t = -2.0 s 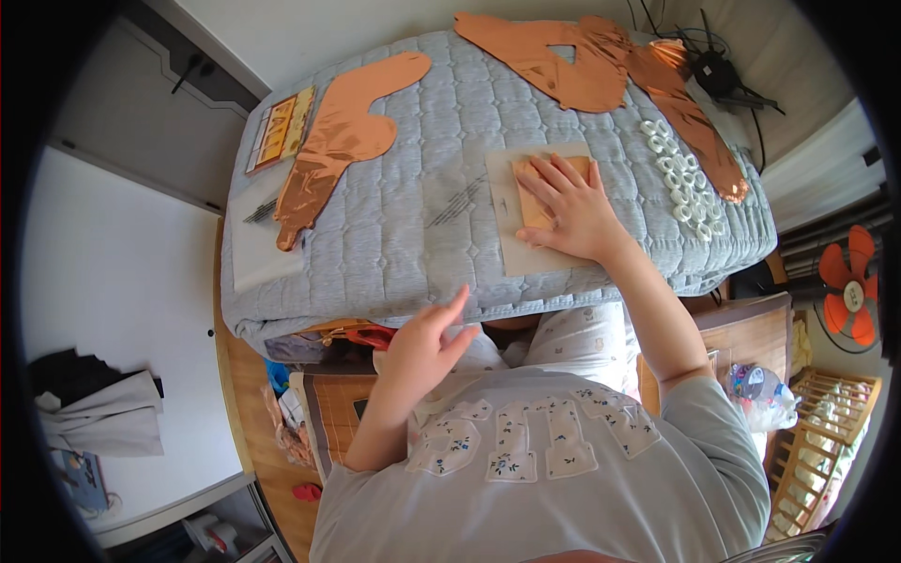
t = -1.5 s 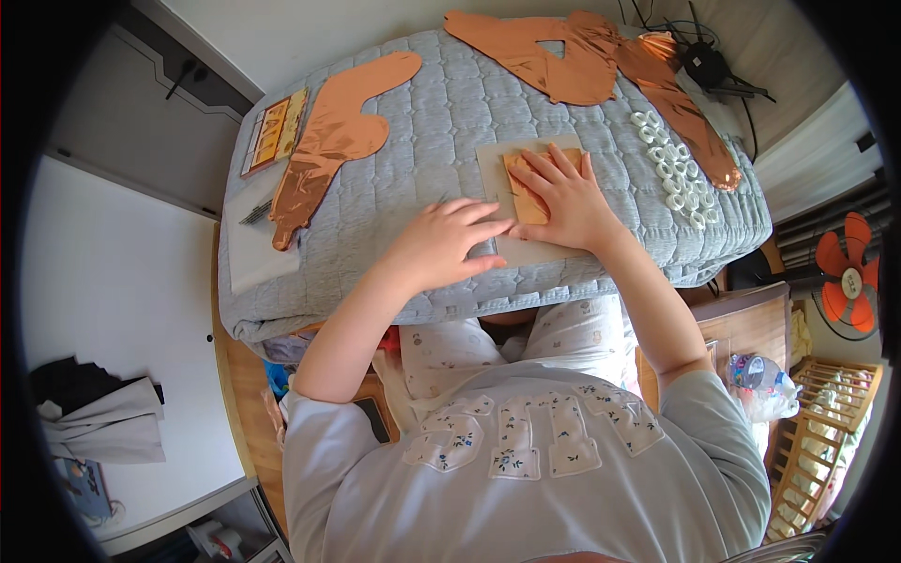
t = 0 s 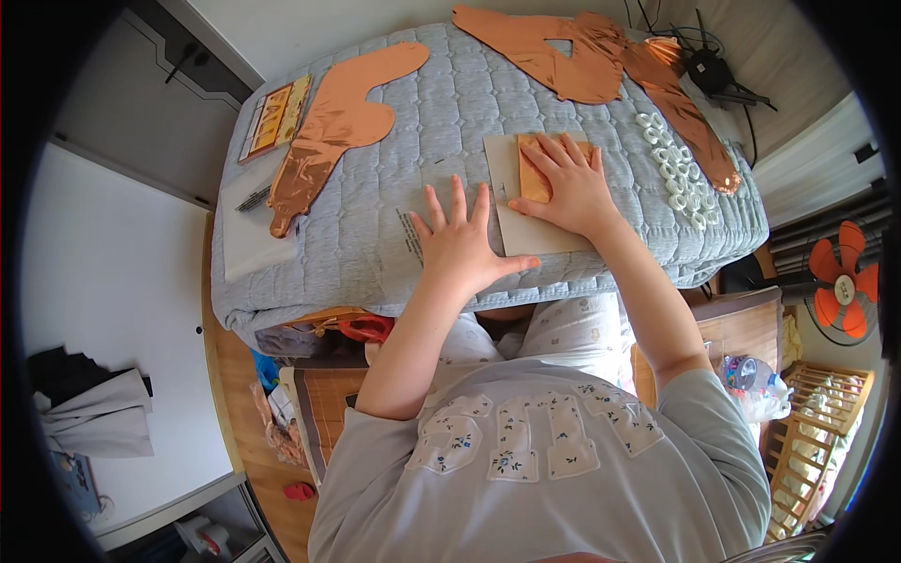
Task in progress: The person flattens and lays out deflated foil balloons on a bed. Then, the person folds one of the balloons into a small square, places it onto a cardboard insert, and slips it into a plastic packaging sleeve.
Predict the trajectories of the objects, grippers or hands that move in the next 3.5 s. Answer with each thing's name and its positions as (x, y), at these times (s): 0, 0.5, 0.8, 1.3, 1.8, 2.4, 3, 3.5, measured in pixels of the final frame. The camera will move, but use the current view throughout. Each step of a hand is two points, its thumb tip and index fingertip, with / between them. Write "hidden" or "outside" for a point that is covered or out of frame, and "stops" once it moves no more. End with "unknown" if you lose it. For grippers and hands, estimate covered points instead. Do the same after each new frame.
clear plastic packaging sleeve: (434, 232) (440, 228) (442, 237) (455, 224) (464, 213) (466, 211) (467, 208) (483, 199)
left hand: (530, 264)/(480, 188) (517, 222)/(484, 178) (489, 237)/(470, 197) (502, 218)/(479, 179) (506, 205)/(491, 164) unknown

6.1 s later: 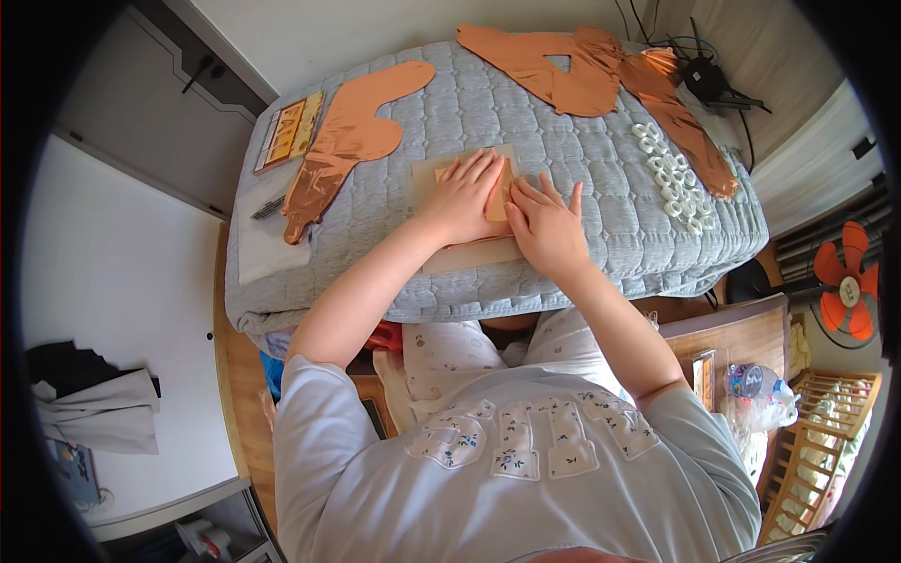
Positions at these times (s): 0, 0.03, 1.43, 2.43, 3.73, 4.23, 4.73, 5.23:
clear plastic packaging sleeve: (470, 208) (469, 208) (473, 246) (472, 229) (494, 214) stops
cardboard insert: (470, 208) (469, 208) (473, 246) (472, 229) (494, 214) stops
folded copper foil balloon: (474, 197) (473, 197) (478, 239) (474, 232) (497, 216) stops
left hand: (508, 225)/(497, 156) (508, 225)/(496, 156) (522, 291)/(531, 204) (507, 273)/(520, 225) (524, 258)/(549, 218) (531, 266)/(549, 222) stops
right hand: (512, 208)/(514, 189) (510, 208)/(514, 189) (535, 276)/(528, 247) (710, 137)/(710, 139) (573, 242)/(578, 240) (574, 245)/(575, 235) (577, 242)/(583, 234) (571, 234)/(580, 227)

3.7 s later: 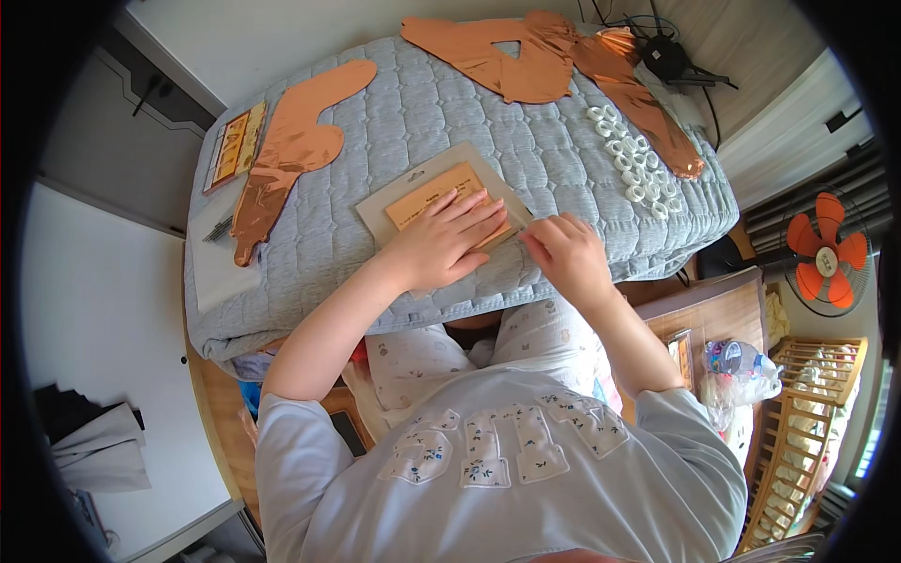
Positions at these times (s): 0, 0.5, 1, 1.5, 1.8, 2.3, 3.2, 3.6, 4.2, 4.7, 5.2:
clear plastic packaging sleeve: (443, 215) (442, 215) (441, 215) (442, 216) (441, 215) (449, 202) stops
cardboard insert: (443, 215) (442, 215) (441, 215) (442, 216) (441, 215) (449, 202) stops
folded copper foil balloon: (448, 217) (448, 217) (447, 216) (447, 216) (447, 213) (453, 200) (448, 197) stops
left hand: (480, 258)/(503, 213) (487, 266)/(503, 218) (492, 265)/(506, 219) (490, 264)/(505, 215) (488, 263)/(504, 215) (480, 231)/(508, 195) (480, 237)/(508, 200) (489, 248)/(509, 197) (485, 244)/(512, 200) stops
right hand: (530, 238)/(535, 234) (531, 241)/(532, 230) (535, 237)/(540, 228) (528, 228)/(537, 221) (524, 255)/(528, 223) (484, 288)/(483, 245) (463, 288)/(472, 241) (498, 257)/(512, 223) (500, 266)/(492, 243) (501, 257)/(498, 246) (501, 255)/(501, 249)

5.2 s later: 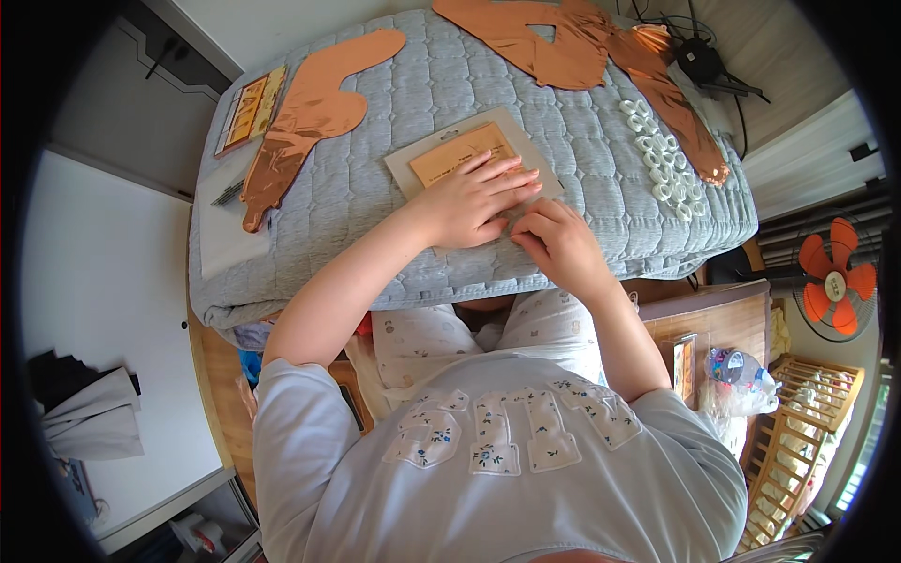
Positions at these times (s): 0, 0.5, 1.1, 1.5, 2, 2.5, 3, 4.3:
clear plastic packaging sleeve: (473, 179) (476, 177) (486, 203) (487, 211) (485, 222) (486, 227) (482, 227) (491, 250)
cardboard insert: (473, 179) (479, 190) (486, 203) (487, 211) (485, 222) (486, 227) (482, 227) (491, 250)
folded copper foil balloon: (472, 172) (478, 185) (485, 200) (487, 212) (485, 223) (487, 231) (481, 230) (494, 251)
right hand: (522, 239)/(523, 234) (546, 259)/(550, 255) (571, 269)/(577, 250) (559, 266)/(558, 256) (561, 274)/(559, 266) (564, 284)/(567, 276) (561, 276)/(569, 281) (571, 283)/(568, 277)

